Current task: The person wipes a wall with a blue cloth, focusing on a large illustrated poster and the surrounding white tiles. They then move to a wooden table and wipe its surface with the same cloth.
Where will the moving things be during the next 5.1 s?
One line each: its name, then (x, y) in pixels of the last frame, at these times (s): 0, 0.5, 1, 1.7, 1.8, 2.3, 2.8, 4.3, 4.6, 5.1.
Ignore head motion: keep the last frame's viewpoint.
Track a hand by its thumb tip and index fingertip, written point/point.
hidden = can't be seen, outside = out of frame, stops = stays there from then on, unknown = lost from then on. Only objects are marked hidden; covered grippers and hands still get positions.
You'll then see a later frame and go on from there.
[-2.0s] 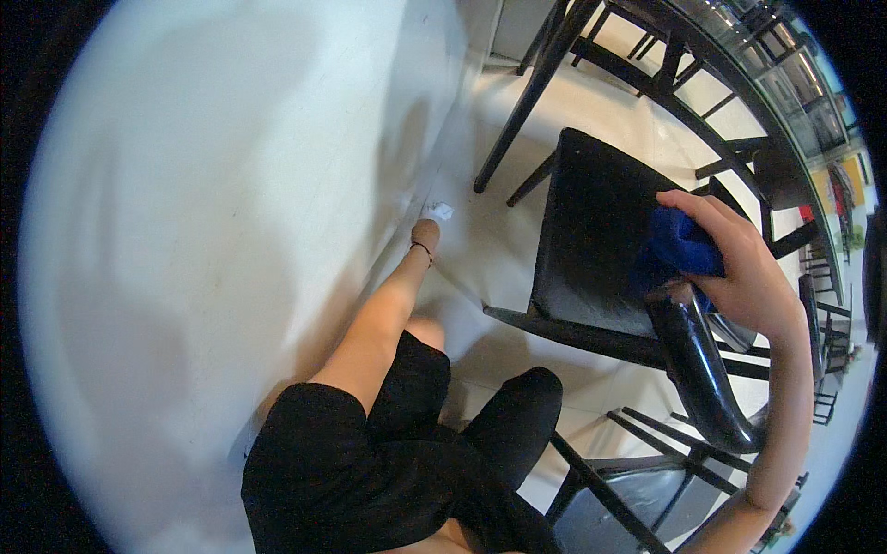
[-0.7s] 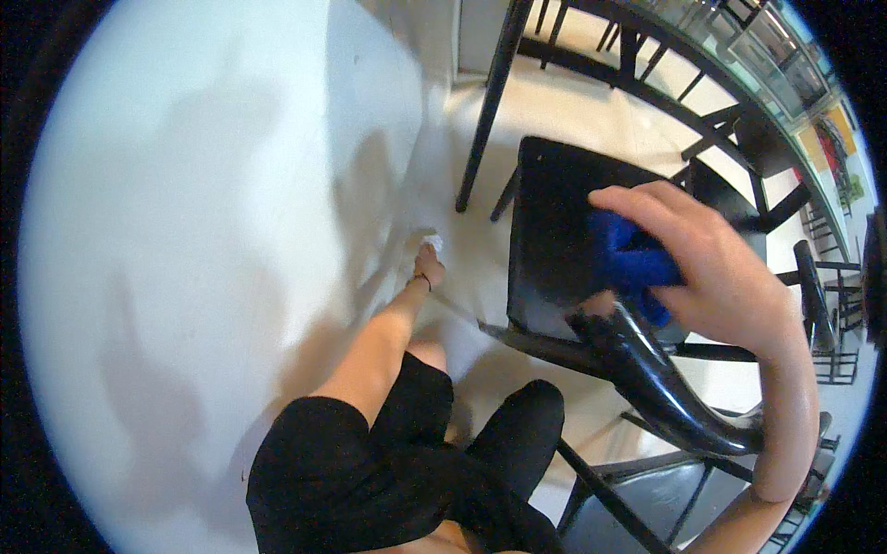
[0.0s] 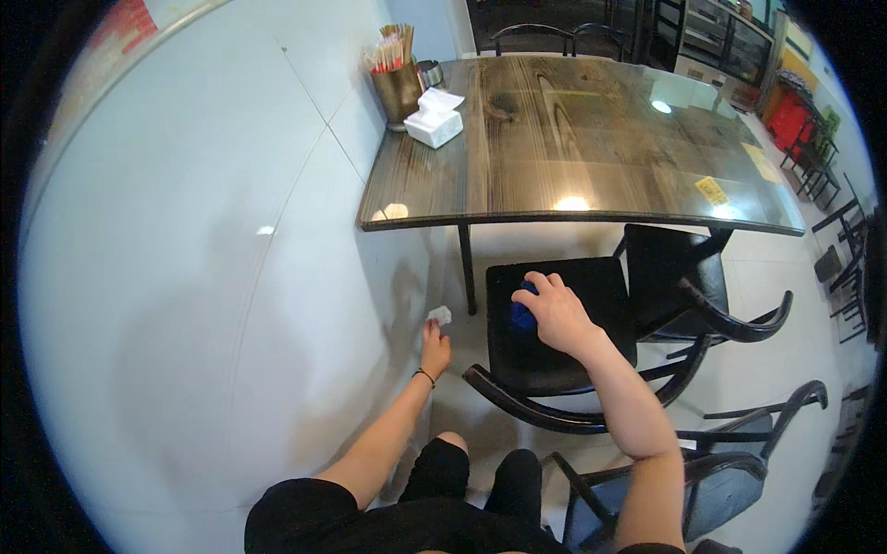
blue cloth: (524, 307) (552, 324) (607, 196) (602, 213) (601, 213) (601, 204) (343, 208) (334, 284) (308, 464) (116, 490)
crumpled white tissue: (439, 316) (396, 250) (470, 63) (414, 79) (421, 79) hidden hidden hidden hidden hidden
left hand: (443, 337)/(434, 319) (395, 274)/(386, 251) (479, 74)/(470, 69) (444, 77)/(425, 78) (454, 77)/(436, 74) (496, 123)/(482, 110) (333, 267)/(321, 244) (114, 507)/(91, 453) unknown
right hand: (543, 317)/(518, 297) (562, 303)/(544, 278) (607, 211)/(611, 180) (593, 229)/(604, 202) (592, 229)/(604, 203) (589, 209)/(603, 194) (361, 153)/(366, 151) (314, 279)/(341, 278) (269, 461)/(311, 452) unknown

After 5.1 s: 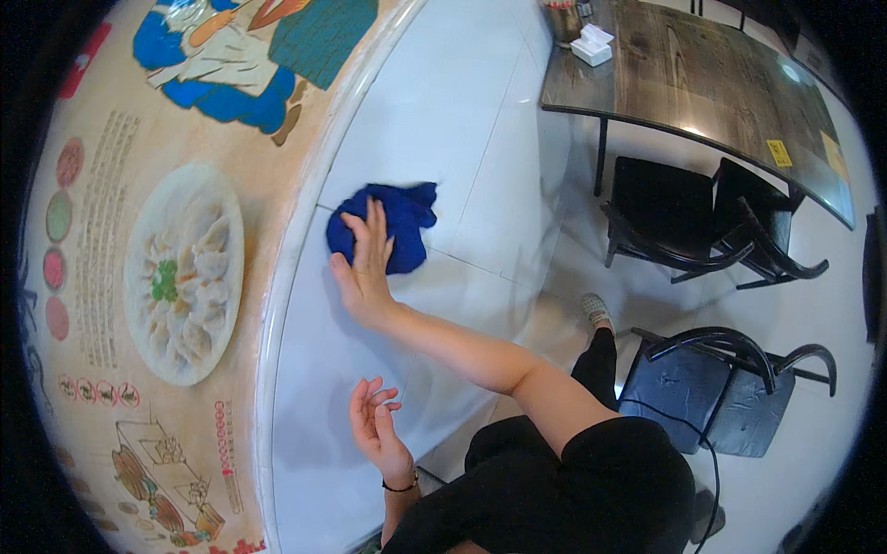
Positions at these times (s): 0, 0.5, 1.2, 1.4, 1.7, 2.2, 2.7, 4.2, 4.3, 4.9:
blue cloth: (383, 227) (432, 137) (491, 295) (477, 308) (517, 193) (472, 288) (530, 135) (449, 389) (431, 409) (361, 368)
left hand: (379, 406)/(363, 379) (388, 356)/(375, 331) (410, 344)/(397, 322) (410, 351)/(396, 328) (408, 358)/(396, 334) (423, 336)/(414, 310) (405, 312)/(395, 292) (410, 501)/(387, 493) (408, 511)/(384, 505) (432, 540)/(414, 543)
right hand: (336, 259)/(351, 218) (403, 158)/(407, 130) (487, 279)/(497, 283) (482, 281)/(492, 291) (513, 185)/(518, 190) (464, 265)/(475, 269) (524, 128)/(526, 125) (451, 365)/(452, 374) (430, 383)/(426, 388) (345, 389)/(348, 345)

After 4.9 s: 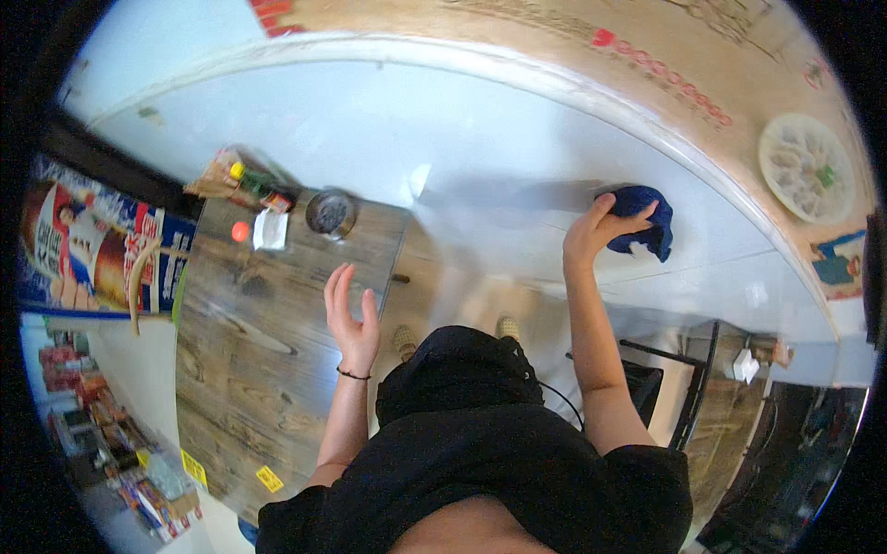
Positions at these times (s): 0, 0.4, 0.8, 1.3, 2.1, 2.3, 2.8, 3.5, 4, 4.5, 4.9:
blue cloth: (639, 220) (515, 207) (436, 221) (467, 232) (411, 188) (399, 153) (395, 187) (291, 153) (279, 147) outside (335, 20)
left hand: (366, 292)/(352, 269) (328, 327)/(310, 309) (303, 419)/(283, 413) (324, 436)/(305, 432) (316, 440)/(299, 438) (318, 437)/(302, 436) (318, 423)/(301, 420) (357, 201)/(350, 148) (303, 95)/(341, 90) outside outside
right hand: (612, 194)/(656, 206) (482, 214)/(475, 197) (434, 227)/(427, 222) (461, 235)/(452, 239) (415, 201)/(399, 198) (400, 170)/(389, 166) (402, 190)/(388, 188) (290, 91)/(276, 70) (388, 156)/(352, 133) (587, 157)/(591, 120) (706, 178)/(722, 165)

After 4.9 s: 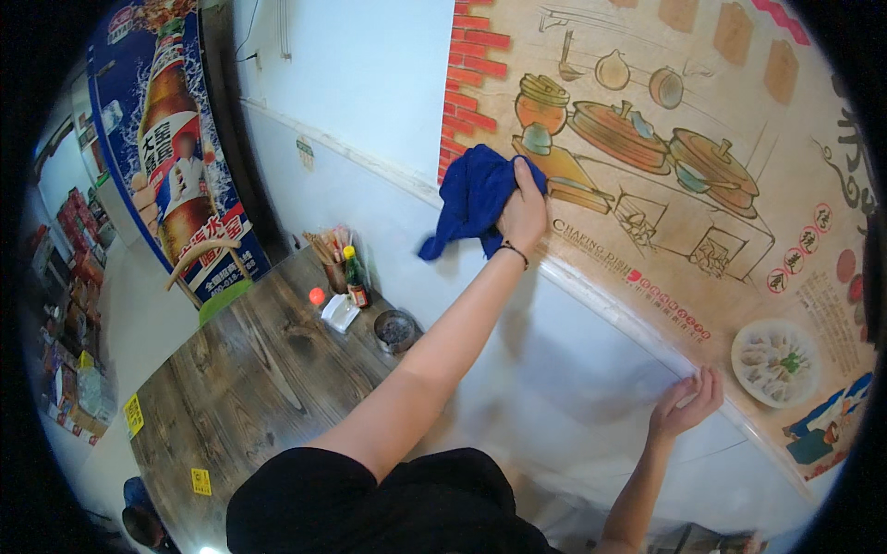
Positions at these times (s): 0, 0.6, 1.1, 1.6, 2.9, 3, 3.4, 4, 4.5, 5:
blue cloth: (480, 197) (622, 241) (502, 6) (730, 227) outside outside outside hidden hidden (707, 37)
left hand: (528, 162)/(531, 184) (655, 282)/(644, 239) outside (758, 253)/(761, 228) outside outside unknown
right hand: (690, 378)/(704, 367) (726, 381)/(747, 371) (720, 377)/(743, 368) (728, 379)/(749, 370) (720, 386)/(737, 374) (717, 383)/(734, 372) (710, 385)/(728, 373) (690, 371)/(713, 363) (706, 375)/(726, 367) (717, 402)/(737, 395)

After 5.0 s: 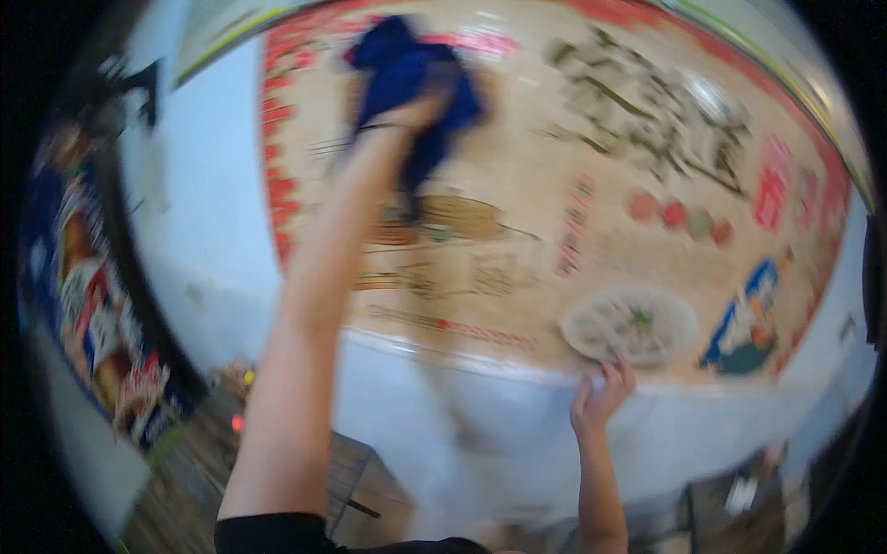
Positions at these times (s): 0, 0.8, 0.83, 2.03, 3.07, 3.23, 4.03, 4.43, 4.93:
blue cloth: (413, 97) (639, 237) (653, 241) (498, 344) (410, 318) (434, 324) (647, 353) (667, 354) (679, 351)
left hand: (445, 74)/(431, 84) (680, 264)/(680, 219) (688, 268)/(690, 220) (519, 367)/(532, 336) (433, 340)/(446, 305) (454, 345)/(472, 312) (652, 374)/(672, 359) (679, 376)/(697, 362) (665, 385)/(680, 364)
right hand: (585, 377)/(600, 362) (633, 428)/(649, 418) (633, 431)/(649, 421) (586, 481)/(600, 475) (569, 433)/(584, 425) (576, 427)/(591, 418) (658, 411)/(676, 399) (665, 392)/(683, 369) (678, 368)/(703, 343)

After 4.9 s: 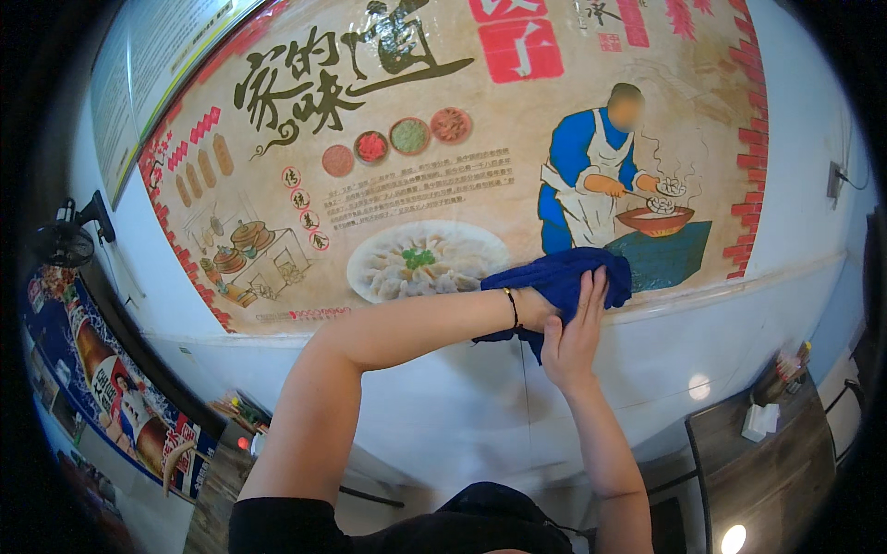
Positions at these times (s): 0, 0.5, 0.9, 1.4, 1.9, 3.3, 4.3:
blue cloth: (565, 288) (569, 291) (569, 306) (465, 294) (413, 299) (649, 274) (391, 237)
left hand: (566, 332)/(590, 303) (592, 321)/(617, 287) (503, 351)/(530, 326) (342, 409)/(358, 391) (332, 413)/(344, 399) (364, 399)/(374, 376) (335, 407)/(348, 383)
right hand: (552, 311)/(590, 272) (571, 285)/(606, 258) (571, 280)/(610, 258) (431, 280)/(466, 261) (390, 300)/(371, 270) (634, 253)/(656, 236) (384, 257)/(344, 242)

